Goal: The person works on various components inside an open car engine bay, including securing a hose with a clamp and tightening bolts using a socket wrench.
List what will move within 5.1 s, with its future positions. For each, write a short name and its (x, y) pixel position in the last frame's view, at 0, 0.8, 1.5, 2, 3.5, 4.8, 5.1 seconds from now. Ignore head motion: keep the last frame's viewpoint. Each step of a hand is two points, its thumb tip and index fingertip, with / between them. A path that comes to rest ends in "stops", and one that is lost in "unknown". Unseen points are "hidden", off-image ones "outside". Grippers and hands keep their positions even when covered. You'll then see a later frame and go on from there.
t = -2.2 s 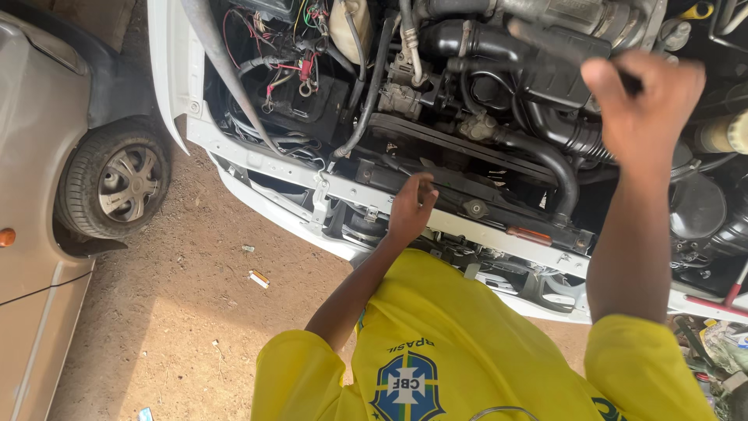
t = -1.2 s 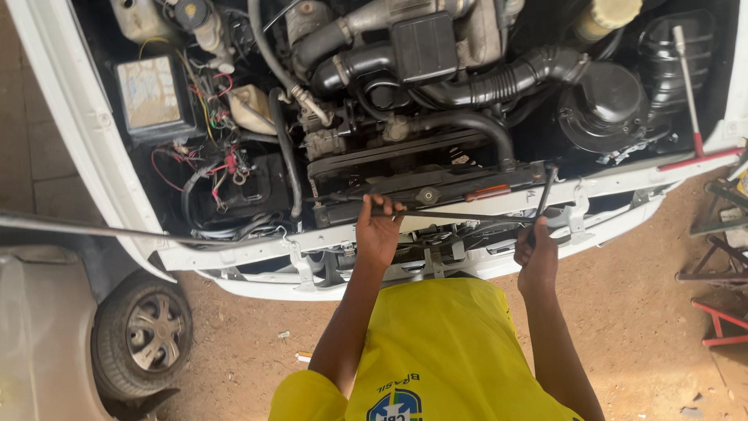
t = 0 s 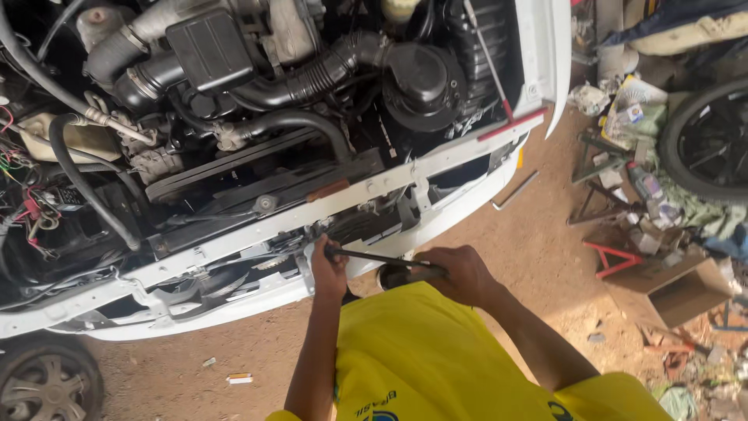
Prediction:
black T-handle socket wrench: (392, 260) (436, 239) (606, 171) (624, 121) (619, 109) (474, 177) (441, 154)
left hand: (322, 237)/(326, 244) (372, 194)/(368, 200) (511, 143)/(512, 149) (564, 111)/(550, 98) (568, 104)/(567, 91) (422, 166)/(417, 154) (402, 148)/(397, 138)
right hand: (420, 271)/(419, 259) (466, 262)/(468, 249) (673, 188)/(682, 175) (689, 131)/(693, 126) (679, 119)/(683, 122) (523, 203)/(518, 190) (475, 166)/(473, 159)

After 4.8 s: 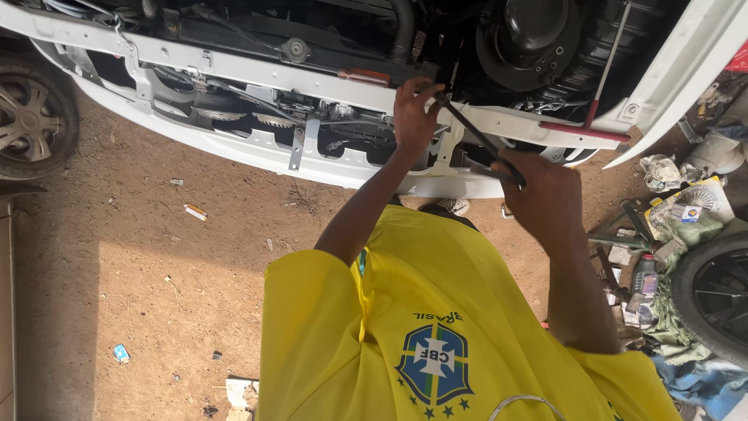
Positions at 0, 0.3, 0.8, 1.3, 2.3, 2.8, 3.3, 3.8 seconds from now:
black T-handle socket wrench: (476, 132) (462, 93) (456, 61) (439, 59) (439, 53) (443, 38) (445, 26) (432, 33)
left hand: (440, 104)/(442, 87) (434, 78)/(435, 64) (439, 80)/(433, 68) (437, 77)/(429, 66) (432, 69)/(427, 59) (434, 70)/(432, 67) (431, 64)/(430, 63) (430, 71)/(429, 70)
right hand: (498, 170)/(502, 154) (478, 105)/(481, 97) (473, 58)/(479, 44) (455, 51)/(451, 20) (471, 54)/(472, 7) (487, 22)/(460, 24) outside outside

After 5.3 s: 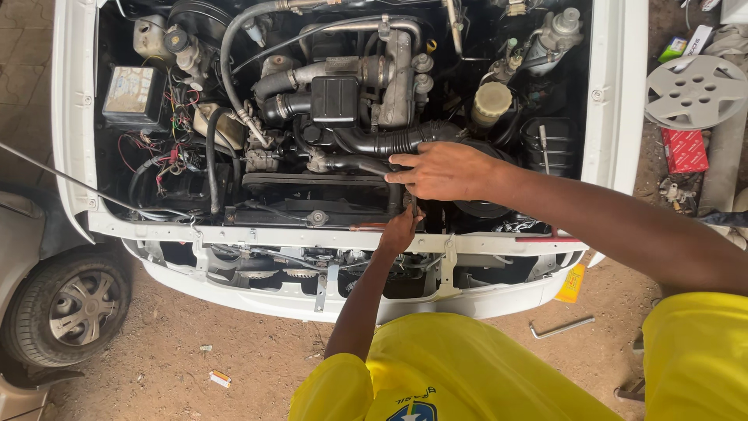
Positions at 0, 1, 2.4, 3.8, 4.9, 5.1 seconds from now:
left hand: (420, 216)/(418, 212) (423, 215)/(417, 210) (423, 210)/(419, 205) (471, 224)/(453, 229) (416, 197)/(408, 181) (422, 182)/(413, 166)
right hand: (430, 187)/(435, 187) (428, 204)/(416, 184) (424, 187)/(412, 152) (418, 170)/(406, 172) (417, 133)/(426, 154) (409, 143)/(429, 159)

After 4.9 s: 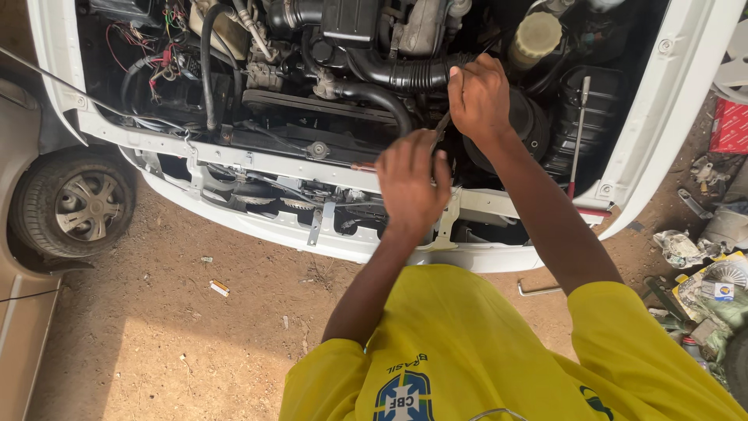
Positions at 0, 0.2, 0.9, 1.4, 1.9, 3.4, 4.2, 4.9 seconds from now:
black T-handle socket wrench: (441, 129) (445, 131) (446, 143) (439, 141) (443, 152) (443, 165) (412, 173) (451, 163)
left hand: (438, 154)/(431, 133) (448, 135)/(440, 115) (447, 140)/(437, 158) (433, 130)/(421, 161) (436, 133)/(413, 157) (435, 129)/(420, 151) (384, 186)/(377, 172) (357, 282)/(361, 278)
right hand: (453, 69)/(459, 96) (441, 81)/(462, 103) (452, 137)/(475, 108) (447, 133)/(474, 109) (452, 139)/(486, 129) (443, 149)/(476, 145) (435, 164)/(455, 156) (477, 147)/(482, 133)

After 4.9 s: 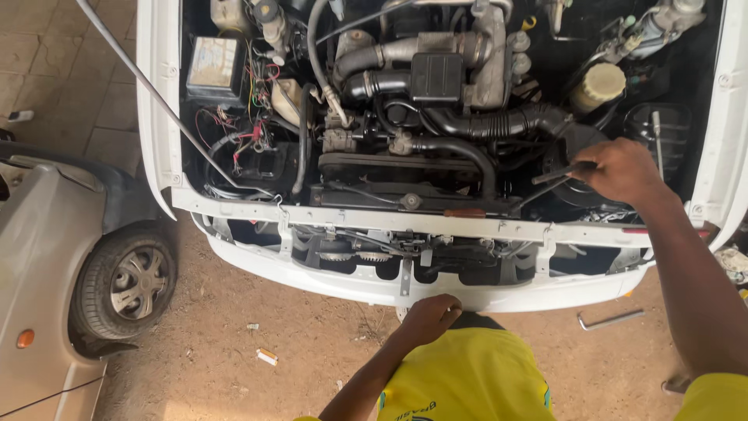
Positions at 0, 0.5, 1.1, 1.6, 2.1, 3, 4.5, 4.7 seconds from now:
black T-handle socket wrench: (546, 188) (561, 137) (382, 189) (325, 167) (323, 164) (322, 153) (319, 139) (321, 146)
left hand: (458, 312)/(458, 308) (428, 264)/(430, 259) (379, 216)/(381, 203) (334, 189)/(335, 177) (338, 185)/(337, 173) (334, 176)/(331, 157) (336, 142)/(336, 151) (340, 141)/(337, 155)
right hand: (573, 172)/(575, 160) (590, 142)/(596, 133) (384, 164)/(392, 149) (304, 148)/(317, 137) (298, 150)/(311, 141) (301, 131)/(309, 116) (314, 138)/(295, 134) (315, 132)/(306, 129)

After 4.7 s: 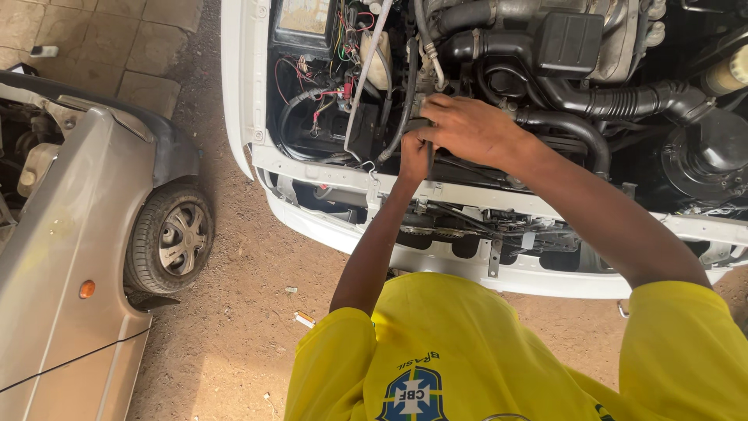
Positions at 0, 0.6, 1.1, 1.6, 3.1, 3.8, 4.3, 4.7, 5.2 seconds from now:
black T-handle socket wrench: (429, 140) (421, 131) (409, 136) (417, 130) (428, 128) (416, 133) (423, 136) (421, 132) (424, 140)
left hand: (438, 133)/(431, 148) (437, 136)/(432, 143) (429, 142)/(432, 134) (430, 134)/(436, 140) (456, 149)/(423, 133) (389, 82)/(409, 80) (407, 91)/(426, 92) (470, 157)/(455, 139) (368, 108)/(375, 101)
right hand: (442, 130)/(430, 125) (452, 134)/(438, 137) (403, 145)/(401, 116) (435, 132)/(424, 112) (427, 99)/(430, 63) (431, 143)/(450, 145) (403, 97)/(402, 93) (393, 109)/(413, 99) (433, 94)/(456, 120)

